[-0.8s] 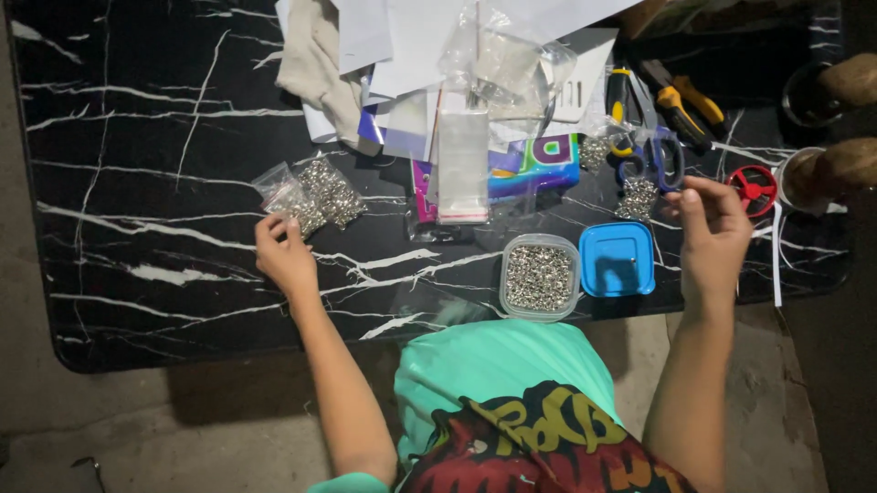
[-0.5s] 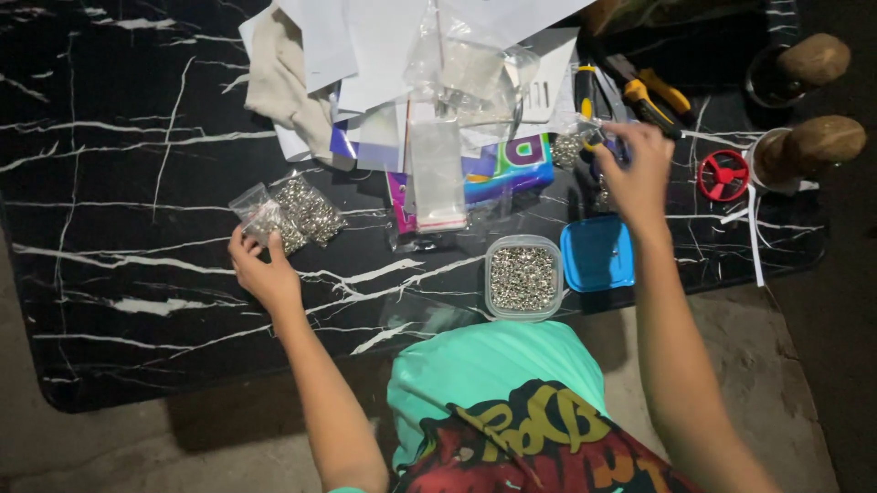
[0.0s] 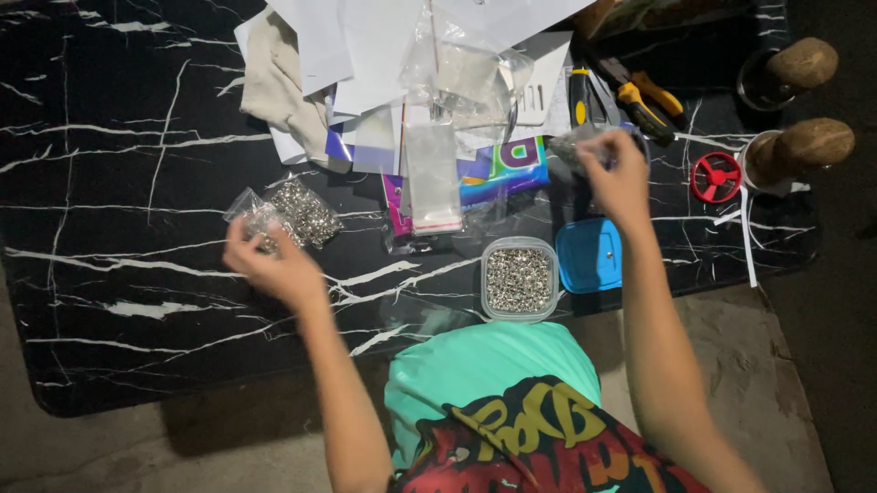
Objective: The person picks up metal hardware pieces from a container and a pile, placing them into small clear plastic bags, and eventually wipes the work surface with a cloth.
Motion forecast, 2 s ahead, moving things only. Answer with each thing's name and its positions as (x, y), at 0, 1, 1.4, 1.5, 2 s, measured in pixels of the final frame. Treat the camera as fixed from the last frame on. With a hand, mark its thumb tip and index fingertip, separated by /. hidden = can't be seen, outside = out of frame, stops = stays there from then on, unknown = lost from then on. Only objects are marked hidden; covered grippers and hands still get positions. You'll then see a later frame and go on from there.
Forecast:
small clear bag of metal pieces: (581, 142) (356, 218) (273, 243) stops
left hand: (280, 223)/(244, 216) (364, 223)/(361, 217) (278, 252)/(264, 252) (278, 250)/(258, 250) (230, 259)/(212, 255)
right hand: (580, 155)/(593, 148) (645, 179)/(632, 179) (655, 175)/(644, 173) (650, 176)/(640, 173) (618, 179)/(650, 160)

